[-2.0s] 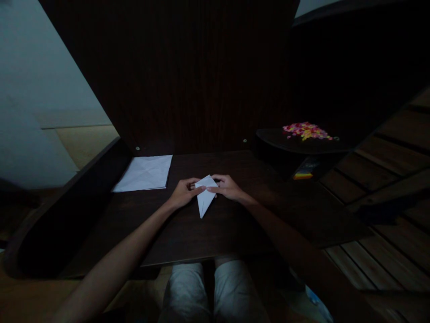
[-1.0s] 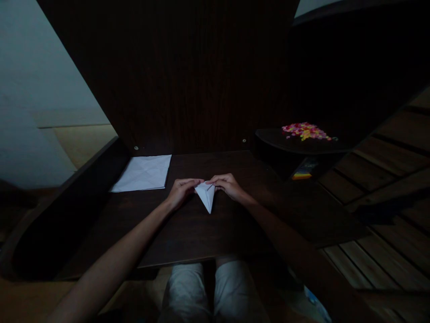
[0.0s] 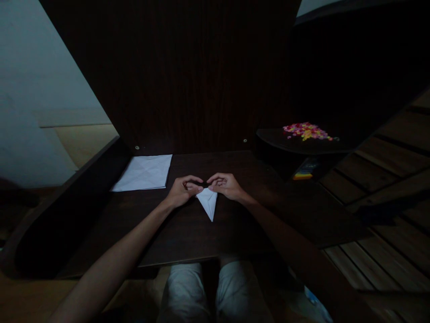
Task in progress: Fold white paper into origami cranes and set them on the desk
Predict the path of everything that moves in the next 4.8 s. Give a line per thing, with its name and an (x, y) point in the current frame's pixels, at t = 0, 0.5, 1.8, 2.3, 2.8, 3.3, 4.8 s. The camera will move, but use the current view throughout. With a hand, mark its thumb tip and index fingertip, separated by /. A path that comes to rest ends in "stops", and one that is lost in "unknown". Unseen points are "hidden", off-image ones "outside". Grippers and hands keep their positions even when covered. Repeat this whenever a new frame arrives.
folded white origami paper: (208, 201) (206, 199) (204, 192) (204, 193) (205, 194) (201, 191) (207, 182)
left hand: (204, 190)/(203, 182) (203, 190)/(200, 183) (202, 185)/(200, 177) (204, 186)/(201, 177) (204, 185)/(202, 178) (200, 181)/(199, 176) (196, 180)/(195, 172)
right hand: (209, 189)/(208, 183) (209, 189)/(207, 186) (210, 179)/(210, 180) (210, 183)/(207, 178) (216, 187)/(208, 177) (211, 184)/(208, 177) (217, 175)/(218, 172)

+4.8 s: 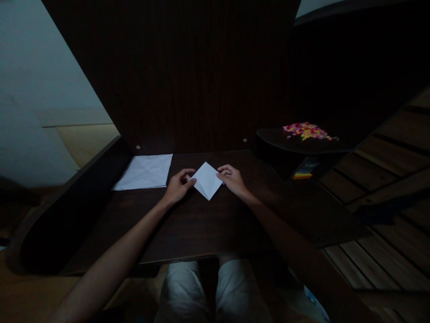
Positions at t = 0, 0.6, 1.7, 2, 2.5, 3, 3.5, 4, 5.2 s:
folded white origami paper: (207, 181) (207, 187) (208, 187) (207, 188) (209, 188) (207, 189) (214, 189) (215, 187) (209, 191)
left hand: (196, 180)/(196, 172) (199, 194)/(199, 185) (195, 187)/(199, 181) (199, 191)/(200, 177) (198, 187)/(201, 182) (195, 184)/(199, 177) (203, 192)/(205, 181) (203, 192)/(205, 182) (201, 186)/(196, 166)
right hand: (217, 175)/(218, 172) (218, 189)/(208, 183) (217, 190)/(208, 182) (217, 191)/(209, 179) (219, 189)/(209, 179) (214, 187)/(208, 180) (216, 181)/(216, 180) (217, 180)/(216, 179) (212, 181)/(212, 182)

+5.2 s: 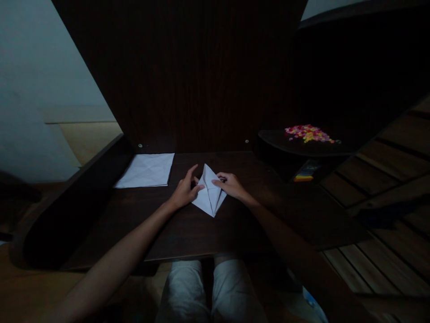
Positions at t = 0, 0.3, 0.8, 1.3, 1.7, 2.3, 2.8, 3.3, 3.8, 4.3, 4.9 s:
folded white origami paper: (210, 191) (211, 195) (215, 204) (215, 204) (215, 204) (215, 204) (215, 203) (209, 189) (209, 188) (207, 187) (205, 190)
left hand: (202, 186)/(197, 165) (205, 190)/(202, 172) (210, 198)/(209, 195) (210, 198)/(206, 197) (210, 198)/(205, 198) (210, 197)/(207, 196) (210, 199)/(206, 198) (201, 187)/(199, 173) (200, 186)/(203, 183) (201, 188)/(202, 179) (200, 188)/(200, 174)
right hand: (213, 181)/(213, 182) (213, 184)/(212, 182) (211, 188)/(209, 184) (211, 187)/(211, 185) (210, 186)/(209, 184) (208, 189)/(209, 189) (212, 181)/(212, 182) (214, 183)/(213, 176) (214, 185)/(212, 177) (215, 179)/(211, 178) (210, 191)/(205, 186)

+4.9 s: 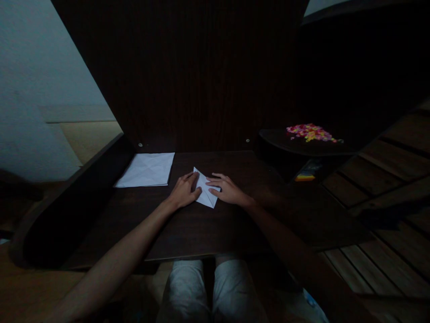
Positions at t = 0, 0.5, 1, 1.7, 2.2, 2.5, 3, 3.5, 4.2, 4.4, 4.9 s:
folded white origami paper: (206, 189) (205, 187) (205, 184) (207, 183) (207, 183) (207, 184) (208, 187) (209, 185) (205, 173) (207, 173) (210, 186)
left hand: (200, 187)/(200, 174) (204, 191)/(203, 180) (195, 188)/(205, 186) (206, 196)/(206, 187) (203, 189)/(206, 186) (201, 185)/(203, 185) (203, 201)/(208, 177) (202, 194)/(207, 172) (197, 174)/(196, 176) (199, 176)/(199, 172) (203, 180)/(202, 178)
right hand: (210, 190)/(205, 185) (209, 190)/(206, 181) (217, 187)/(207, 184) (215, 183)/(210, 184) (221, 185)/(210, 181) (216, 184)/(210, 179) (218, 176)/(214, 177) (219, 174)/(216, 175) (221, 172)/(228, 157) (215, 174)/(219, 162) (215, 179)/(214, 175)

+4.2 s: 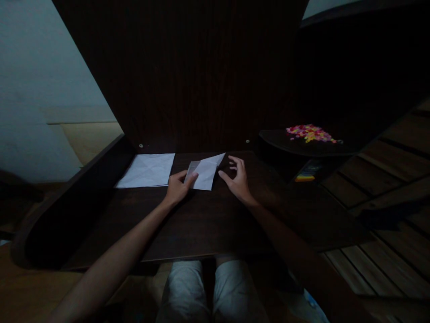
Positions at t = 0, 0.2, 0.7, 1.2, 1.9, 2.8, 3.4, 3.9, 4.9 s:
folded white origami paper: (205, 173) (207, 174) (210, 187) (214, 194) (207, 189) (207, 189) (207, 190) (207, 190) (215, 188)
left hand: (197, 175)/(197, 177) (199, 176)/(199, 173) (203, 180)/(202, 178) (208, 191)/(207, 189) (202, 186)/(202, 175) (199, 197)/(201, 184) (201, 203)/(203, 181) (200, 185)/(201, 184) (202, 194)/(205, 180)
right hand: (221, 172)/(228, 157) (215, 174)/(219, 163) (215, 180)/(214, 176) (214, 181)/(213, 180) (219, 193)/(208, 186) (217, 198)/(206, 185) (217, 190)/(207, 185) (214, 183)/(211, 184) (215, 186)/(217, 180)

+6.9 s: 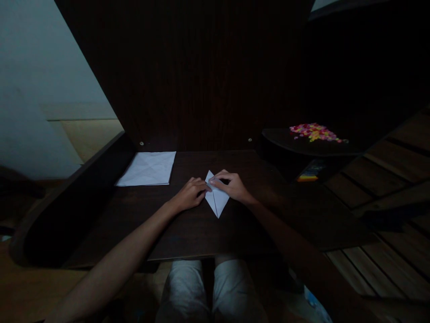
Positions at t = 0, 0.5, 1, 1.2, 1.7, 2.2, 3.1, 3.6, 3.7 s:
folded white origami paper: (216, 195) (214, 192) (207, 186) stops
left hand: (206, 193)/(211, 193) (203, 190)/(209, 189) (206, 190)/(206, 182) (205, 190)/(206, 177) (206, 192)/(209, 182) (206, 192)/(210, 186) (206, 191)/(210, 172) (205, 192)/(213, 181) (205, 192)/(213, 181)
right hand: (212, 182)/(210, 183) (215, 178)/(213, 174) (219, 179)/(213, 178) stops

